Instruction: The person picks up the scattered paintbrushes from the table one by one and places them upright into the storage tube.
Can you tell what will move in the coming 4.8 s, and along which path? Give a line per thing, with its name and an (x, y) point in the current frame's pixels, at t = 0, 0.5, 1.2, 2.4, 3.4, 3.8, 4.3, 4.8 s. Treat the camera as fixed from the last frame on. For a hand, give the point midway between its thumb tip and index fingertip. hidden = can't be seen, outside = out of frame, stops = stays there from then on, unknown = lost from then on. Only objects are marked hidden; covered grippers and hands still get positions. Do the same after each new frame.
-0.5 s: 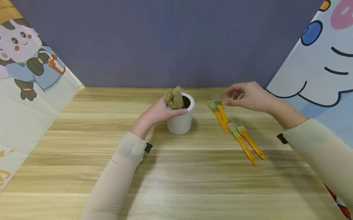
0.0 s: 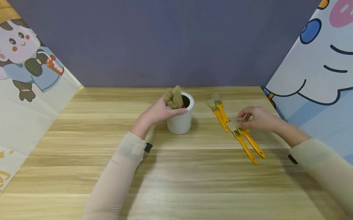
yellow-handled paintbrush: (249, 138) (254, 135) (256, 130) (254, 119) (213, 68) (190, 75) (184, 97) (183, 99)
right hand: (240, 122) (244, 125) (244, 122) (254, 117) (215, 57) (192, 62) (184, 87) (184, 91)

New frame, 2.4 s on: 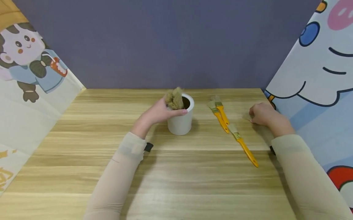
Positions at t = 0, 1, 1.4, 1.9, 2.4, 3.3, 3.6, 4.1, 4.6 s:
yellow-handled paintbrush: (254, 120) (211, 68) (190, 75) (184, 97) (183, 99) hidden hidden hidden hidden
yellow-handled paintbrush: (221, 109) (221, 109) (221, 109) (221, 109) (221, 109) (221, 109) (221, 109) (225, 108) (232, 105)
right hand: (254, 118) (214, 59) (192, 63) (184, 88) (184, 92) (209, 81) (216, 94) (225, 104) (225, 101)

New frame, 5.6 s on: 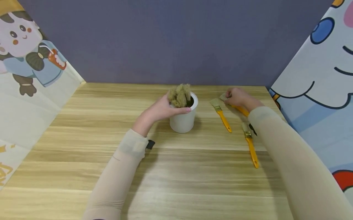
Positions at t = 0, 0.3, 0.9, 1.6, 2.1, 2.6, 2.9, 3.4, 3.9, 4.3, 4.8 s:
yellow-handled paintbrush: (236, 106) (235, 99) (219, 65) (193, 82) (187, 98) (186, 100) (186, 99) hidden hidden hidden hidden
right hand: (229, 99) (229, 88) (223, 52) (200, 64) (188, 90) (186, 100) (186, 100) (192, 97) (212, 88) (232, 96) (247, 115)

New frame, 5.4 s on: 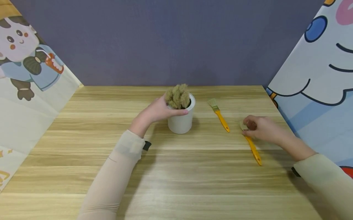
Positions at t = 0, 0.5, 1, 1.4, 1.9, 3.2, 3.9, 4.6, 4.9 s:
yellow-handled paintbrush: (250, 142) (248, 127) (252, 126) (234, 85) (200, 73) (186, 85) hidden hidden hidden
right hand: (246, 130) (245, 126) (245, 114) (232, 71) (203, 59) (185, 84) (191, 88) (209, 94) (212, 100)

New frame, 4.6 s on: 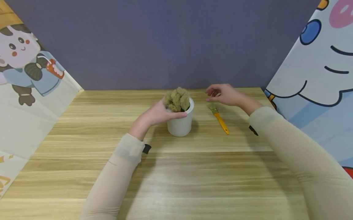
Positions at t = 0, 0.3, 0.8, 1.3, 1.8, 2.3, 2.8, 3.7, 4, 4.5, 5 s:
yellow-handled paintbrush: (218, 117) (218, 117) (224, 114) (217, 110) (216, 109) (216, 109) (214, 110) (205, 71) (195, 78) (189, 92) (191, 96)
right hand: (207, 97) (211, 102) (214, 108) (214, 110) (214, 110) (214, 110) (214, 110) (208, 53) (198, 61) (190, 78) (189, 94)

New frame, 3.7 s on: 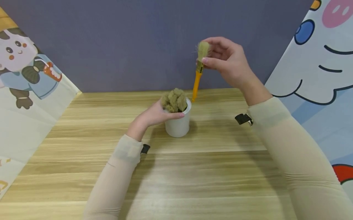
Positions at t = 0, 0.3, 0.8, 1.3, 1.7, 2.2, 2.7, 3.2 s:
yellow-handled paintbrush: (199, 71) (190, 78) (185, 93) (187, 97) (184, 99) hidden hidden hidden
bunch of paintbrushes: (174, 101) (174, 101) (173, 101) (174, 101) (174, 101) (175, 101) (177, 101) (183, 100)
right hand: (204, 54) (193, 62) (186, 79) (186, 94) (184, 97) (185, 100) (186, 103) (190, 101)

